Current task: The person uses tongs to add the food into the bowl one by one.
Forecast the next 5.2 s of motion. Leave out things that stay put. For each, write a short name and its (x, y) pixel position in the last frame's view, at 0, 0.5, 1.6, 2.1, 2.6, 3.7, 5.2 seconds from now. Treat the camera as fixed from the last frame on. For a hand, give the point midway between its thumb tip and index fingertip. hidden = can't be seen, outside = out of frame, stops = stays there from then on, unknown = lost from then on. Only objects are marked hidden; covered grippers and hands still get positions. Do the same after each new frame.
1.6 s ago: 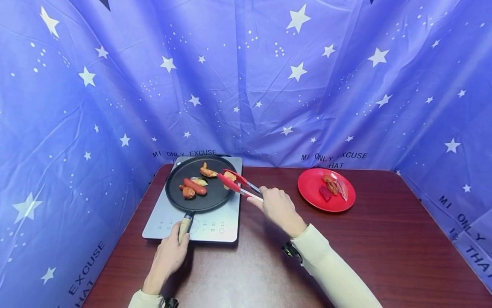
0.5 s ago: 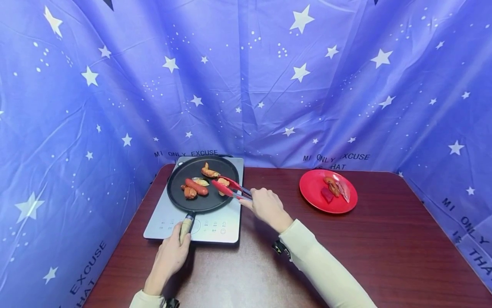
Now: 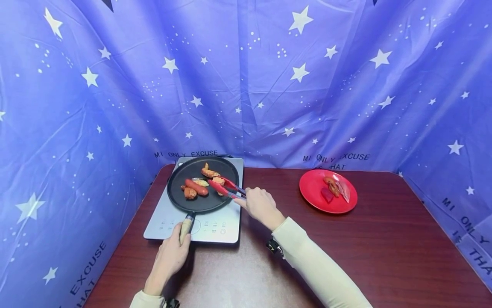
red kitchen tongs: (228, 188) (226, 188) (220, 187) (216, 186) (213, 184) stops
golden fried chicken piece: (218, 183) (216, 182) (211, 181) (207, 180) (204, 178) stops
right hand: (247, 201) (245, 200) (238, 197) (233, 195) (229, 193) (227, 190) (235, 192)

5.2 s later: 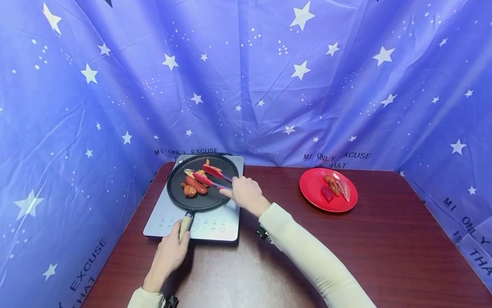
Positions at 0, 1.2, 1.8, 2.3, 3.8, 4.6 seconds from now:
red kitchen tongs: (212, 179) (253, 179) (277, 181) (290, 186) (330, 194) (337, 198)
right hand: (235, 190) (271, 193) (296, 199) (309, 205) (347, 216) (353, 222)

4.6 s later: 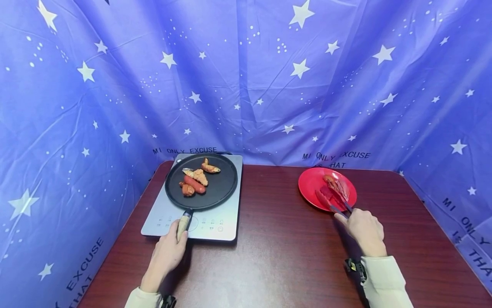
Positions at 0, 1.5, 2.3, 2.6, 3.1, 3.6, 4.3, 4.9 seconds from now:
red kitchen tongs: (336, 198) (333, 196) (330, 192) (328, 191) (322, 188) (309, 187) (281, 185) (261, 191)
dark red meat chunk: (326, 192) (320, 187) (316, 182) (314, 181) (308, 176) (294, 174) (265, 173) (245, 182)
right hand: (352, 222) (350, 218) (346, 213) (345, 212) (341, 209) (329, 207) (303, 207) (285, 210)

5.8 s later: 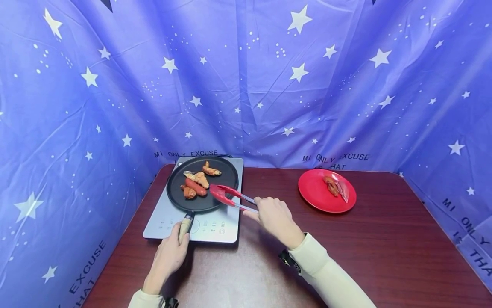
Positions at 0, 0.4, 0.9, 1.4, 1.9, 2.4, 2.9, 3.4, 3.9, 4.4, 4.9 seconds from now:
red kitchen tongs: (234, 197) (228, 199) (221, 199) (216, 202) (215, 200) (213, 199) (210, 197) (209, 196) (208, 195) (208, 197) (218, 190)
dark red meat chunk: (217, 192) (211, 194) (206, 195) (203, 198) (201, 197) stops
right hand: (257, 213) (250, 211) (244, 211) (239, 212) (236, 211) (234, 208) (231, 206) (230, 205) (229, 205) (229, 207) (241, 203)

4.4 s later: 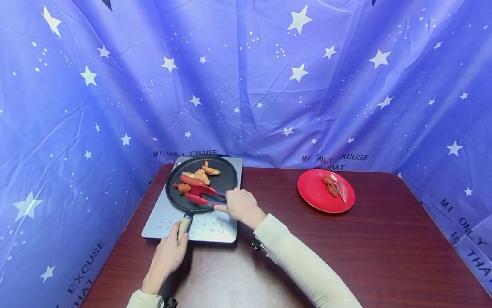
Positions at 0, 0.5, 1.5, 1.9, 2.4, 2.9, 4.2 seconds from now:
red kitchen tongs: (207, 197) (217, 190) (286, 180) (303, 182) (315, 185) (327, 187) (335, 195)
right hand: (228, 207) (240, 203) (305, 197) (320, 198) (332, 199) (343, 202) (352, 212)

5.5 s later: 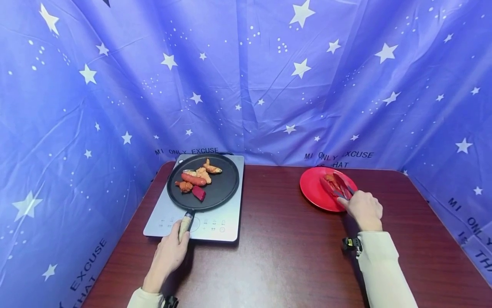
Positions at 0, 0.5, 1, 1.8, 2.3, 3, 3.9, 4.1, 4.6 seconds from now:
red kitchen tongs: (338, 188) (338, 187) (338, 184) (338, 183) (332, 183) (322, 183) (294, 180) (284, 180) (260, 183)
small reddish-brown food piece: (331, 180) (329, 179) (327, 176) (326, 173) (320, 172) (309, 171) (281, 169) (271, 170) (247, 174)
right hand: (354, 204) (353, 202) (354, 198) (354, 196) (349, 199) (339, 199) (311, 200) (301, 200) (278, 199)

